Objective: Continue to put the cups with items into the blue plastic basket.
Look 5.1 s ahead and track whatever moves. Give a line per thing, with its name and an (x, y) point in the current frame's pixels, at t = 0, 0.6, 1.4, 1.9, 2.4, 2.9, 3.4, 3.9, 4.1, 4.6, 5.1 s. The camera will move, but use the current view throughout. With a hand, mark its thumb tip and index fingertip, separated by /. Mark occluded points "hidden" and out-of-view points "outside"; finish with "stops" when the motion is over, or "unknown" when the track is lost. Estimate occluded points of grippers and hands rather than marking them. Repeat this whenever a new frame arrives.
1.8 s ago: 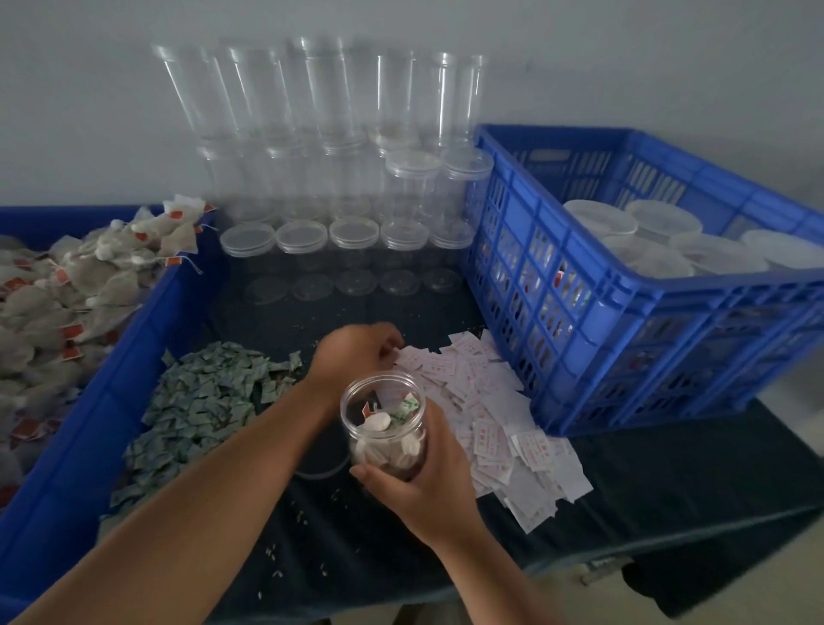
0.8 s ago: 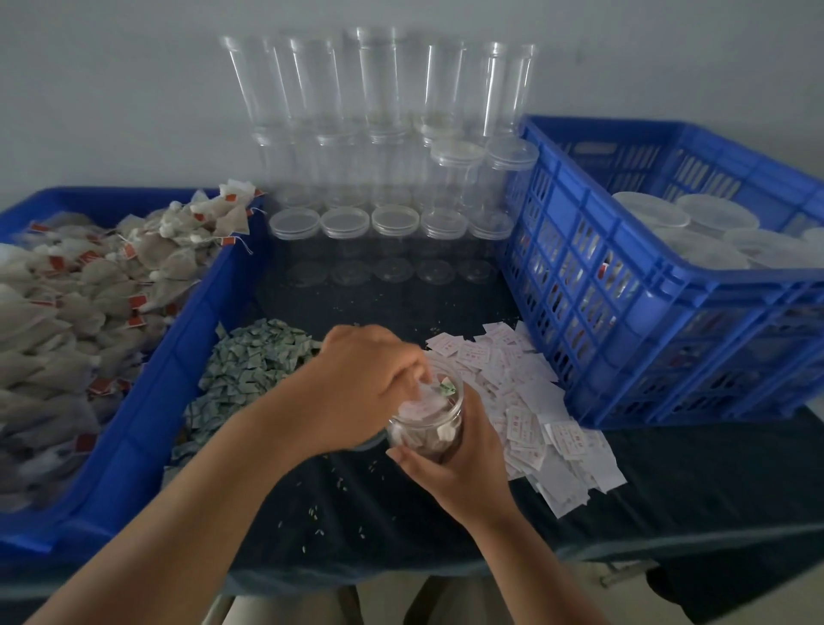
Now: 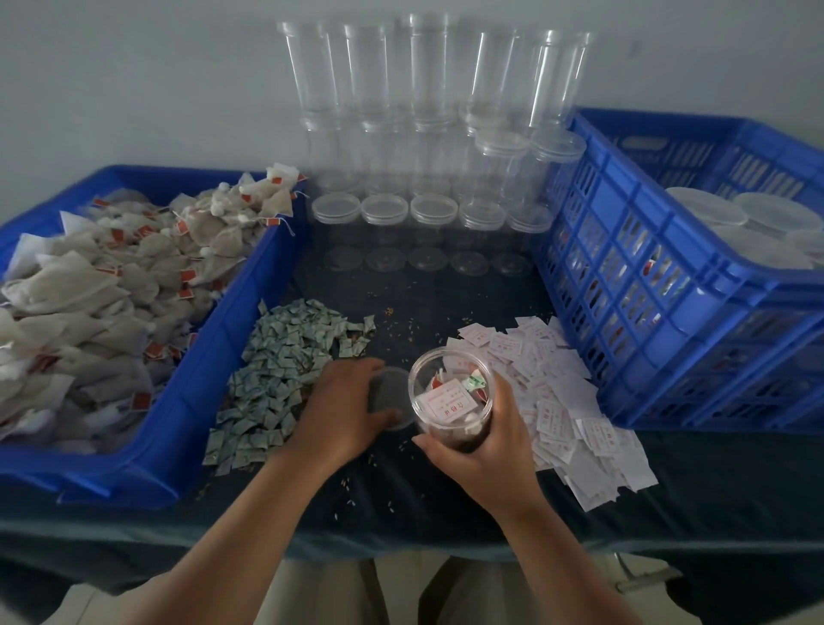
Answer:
clear plastic jar: (452, 402) (453, 405) (463, 399) (457, 424) (475, 408) (475, 403) (461, 417) (447, 401) (450, 416) (460, 414) (469, 398)
clear round jar lid: (390, 398) (389, 358) (456, 384) (456, 414) (474, 395) (477, 393) (461, 401) (405, 305) (442, 373) (460, 401) (469, 386)
left hand: (405, 412)/(384, 373) (408, 353)/(415, 323) (516, 419)/(464, 348) (494, 448)/(479, 426) (514, 409)/(487, 381) (499, 395)/(478, 376) (487, 423)/(491, 389) (452, 297)/(420, 307) (486, 400)/(465, 341) (484, 456)/(499, 376) (509, 401)/(461, 355)
right hand: (419, 441)/(464, 369) (418, 436)/(467, 362) (411, 432)/(441, 376) (420, 452)/(443, 378) (421, 435)/(447, 377) (418, 443)/(439, 386) (418, 447)/(445, 378) (417, 438)/(460, 366) (412, 439)/(452, 367) (412, 449)/(448, 374) (412, 439)/(431, 392)

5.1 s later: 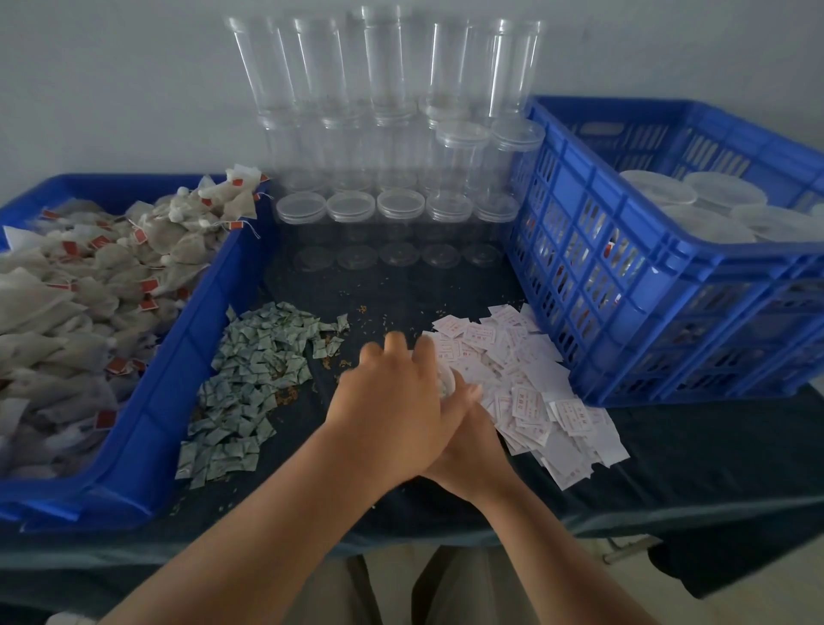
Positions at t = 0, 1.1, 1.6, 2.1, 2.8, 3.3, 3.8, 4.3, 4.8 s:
clear plastic jar: (443, 389) (440, 402) (441, 398) (444, 395) (443, 397) (440, 393) (427, 409) (497, 351) hidden
clear round jar lid: (440, 378) (435, 390) (438, 386) (438, 378) (438, 372) (438, 360) (441, 362) (529, 310) hidden
left hand: (479, 389)/(433, 348) (475, 404)/(461, 371) (460, 403)/(463, 369) (471, 388)/(435, 332) (487, 394)/(431, 314) (488, 388)/(423, 287) (467, 391)/(431, 313) (472, 266)/(500, 260) (695, 187)/(700, 194)
right hand: (389, 435)/(405, 386) (386, 445)/(410, 376) (394, 444)/(417, 379) (402, 430)/(420, 383) (400, 423)/(427, 366) (404, 421)/(420, 375) (409, 402)/(416, 365) (456, 365)/(478, 270) outside

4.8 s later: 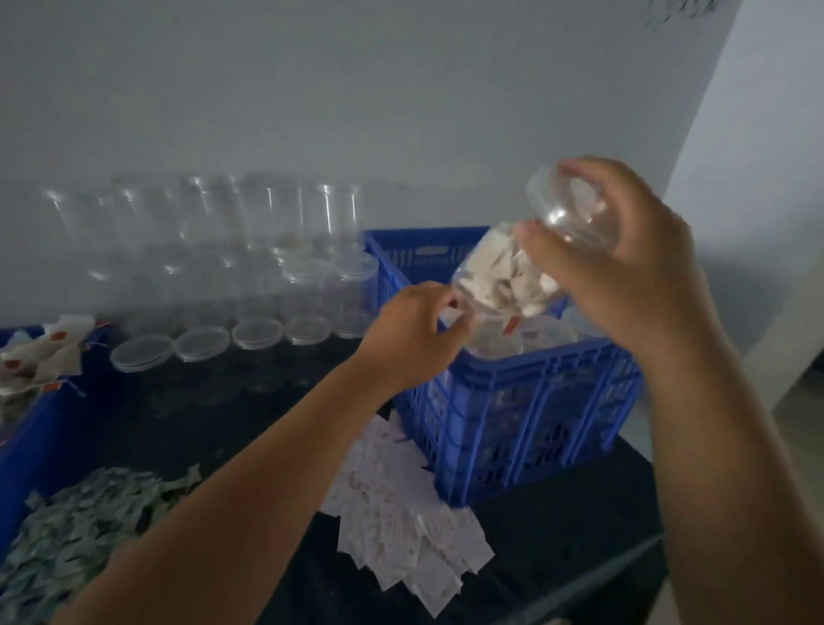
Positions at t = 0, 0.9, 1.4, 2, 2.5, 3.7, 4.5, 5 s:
clear plastic jar: (530, 255) (533, 299) (541, 312) (538, 311) hidden hidden hidden hidden
clear round jar lid: (573, 209) (534, 274) (538, 297) (538, 301) hidden hidden hidden hidden
clear plastic jar: (157, 380) (157, 380) (157, 380) (157, 380) (157, 380) (155, 382) (237, 561) (242, 563)
clear round jar lid: (142, 352) (142, 352) (142, 352) (142, 352) (142, 352) (149, 351) (219, 533) (218, 549)
left hand: (466, 317)/(472, 321) (517, 330)/(512, 333) (512, 328)/(512, 319) (501, 329)/(510, 323) (482, 340)/(491, 331) (163, 384)/(148, 346) (237, 579)/(199, 505) (245, 574)/(248, 520)
right hand: (525, 223)/(557, 157) (520, 284)/(551, 258) (518, 283)/(539, 277) (515, 263)/(542, 257) (471, 277)/(488, 290) (220, 562)/(220, 604) (169, 619)/(238, 490) (165, 617)/(204, 530)

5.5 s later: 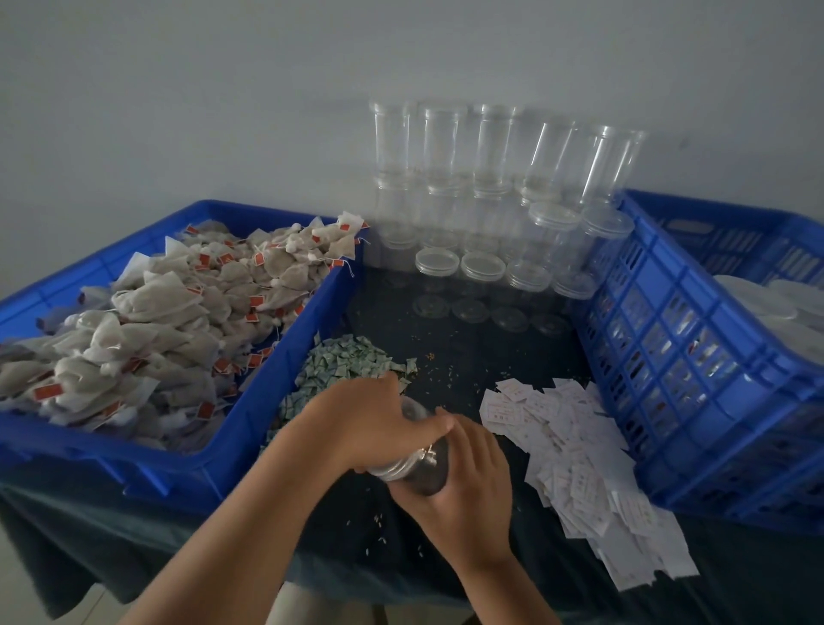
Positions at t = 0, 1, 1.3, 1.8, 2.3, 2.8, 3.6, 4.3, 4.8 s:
clear plastic jar: (418, 460) (455, 439) (445, 433) (446, 431) (436, 438) (447, 443) (434, 439) (436, 437) (442, 436)
bunch of white tea bags: hidden hidden hidden (255, 337) (358, 277) (451, 407) (432, 463) stops
bunch of white tea bags with red tags: hidden hidden hidden hidden hidden hidden (246, 334) (264, 299) (403, 286)
left hand: (454, 415)/(391, 395) (305, 295)/(318, 283) (246, 343)/(230, 307) (258, 341)/(257, 350) (370, 244)/(367, 246) (457, 382)/(451, 380) (233, 354)/(230, 346) (262, 275)/(281, 268) (393, 250)/(421, 253)
right hand: (392, 461)/(438, 416) (417, 469)/(473, 409) (411, 463)/(463, 404) (417, 461)/(459, 408) (402, 466)/(448, 402) (411, 465)/(459, 402) (406, 470)/(449, 407) (408, 465)/(453, 405) (406, 461)/(453, 403)

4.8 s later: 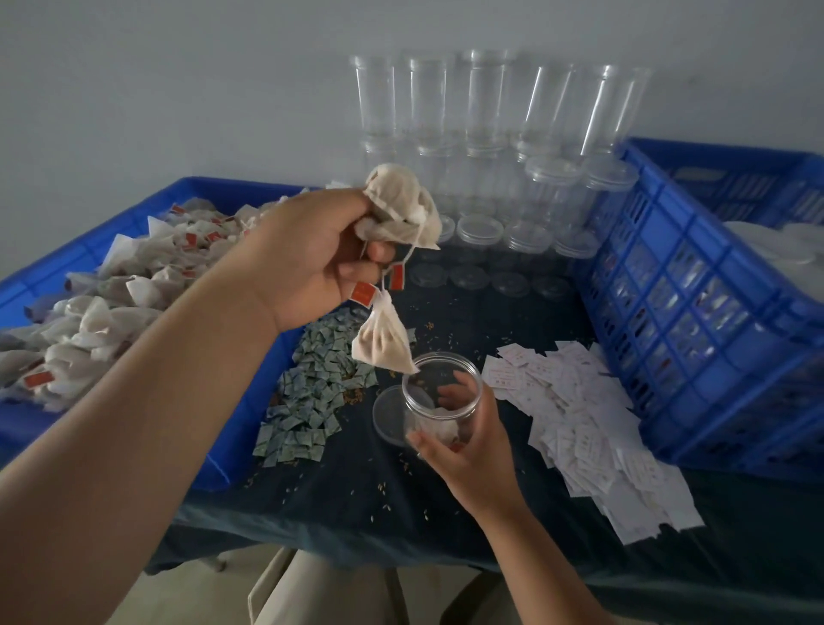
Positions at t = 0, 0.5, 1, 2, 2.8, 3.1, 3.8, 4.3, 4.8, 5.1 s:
clear plastic jar: (440, 403) (442, 405) (441, 405) (443, 403) (442, 402) (443, 402) (462, 406) stops
bunch of white tea bags with red tags: (393, 251) (453, 294) (437, 355) (430, 400) (433, 399) (434, 400) (454, 404) (456, 402) (457, 399) (456, 407)
small green sachet: hidden hidden hidden hidden (345, 387) (342, 349) (416, 377) (483, 402) (483, 400) hidden
white paper label with red print: hidden hidden hidden hidden hidden hidden hidden (503, 370) (478, 312) (469, 390)
left hand: (380, 212)/(409, 214) (446, 271)/(468, 276) (440, 322)/(435, 338) (447, 335)/(459, 333) (346, 390)/(344, 389) (346, 345)/(347, 343) (461, 319)/(456, 329) (491, 388)/(498, 372) (473, 310)/(473, 301) (460, 374)/(469, 374)
right hand: (408, 430)/(453, 371) (411, 428)/(456, 367) (411, 428)/(457, 366) (410, 430)/(454, 375) (408, 433)/(454, 374) (410, 433)/(453, 374) (429, 425)/(482, 368) stops

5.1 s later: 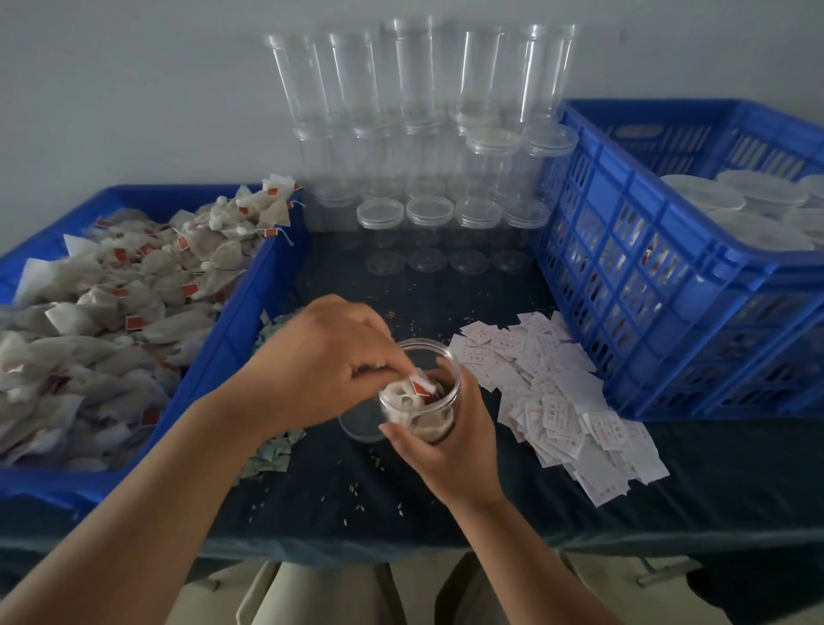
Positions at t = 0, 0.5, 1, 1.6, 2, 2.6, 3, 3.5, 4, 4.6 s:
clear plastic jar: (420, 392) (407, 398) (399, 406) (412, 407) (414, 423) (404, 453) (416, 420) (419, 406) (417, 417) (788, 175)
clear round jar lid: (364, 417) (358, 406) (350, 355) (402, 388) (409, 408) (419, 405) (410, 387) (415, 377) (427, 366) outside
bunch of white tea bags with red tags: (412, 398) (403, 401) (393, 408) (404, 418) (410, 423) (394, 481) (398, 472) (404, 460) (409, 448) (745, 214)
white paper label with red print: (420, 380) (416, 403) (408, 411) hidden hidden hidden hidden hidden hidden hidden
left hand: (407, 365)/(419, 363) (379, 422)/(350, 378) (366, 347)/(371, 331) (453, 420)/(428, 337) (453, 452)/(444, 394) (468, 412)/(448, 410) (450, 388)/(430, 356) (462, 390)/(408, 331) (444, 389)/(425, 342) outside/(791, 31)
right hand: (384, 421)/(433, 358) (374, 431)/(424, 364) (370, 430)/(410, 366) (372, 439)/(398, 380) (383, 433)/(402, 384) (389, 435)/(398, 397) (371, 448)/(399, 387) (375, 441)/(408, 378) (395, 415)/(406, 359) outside

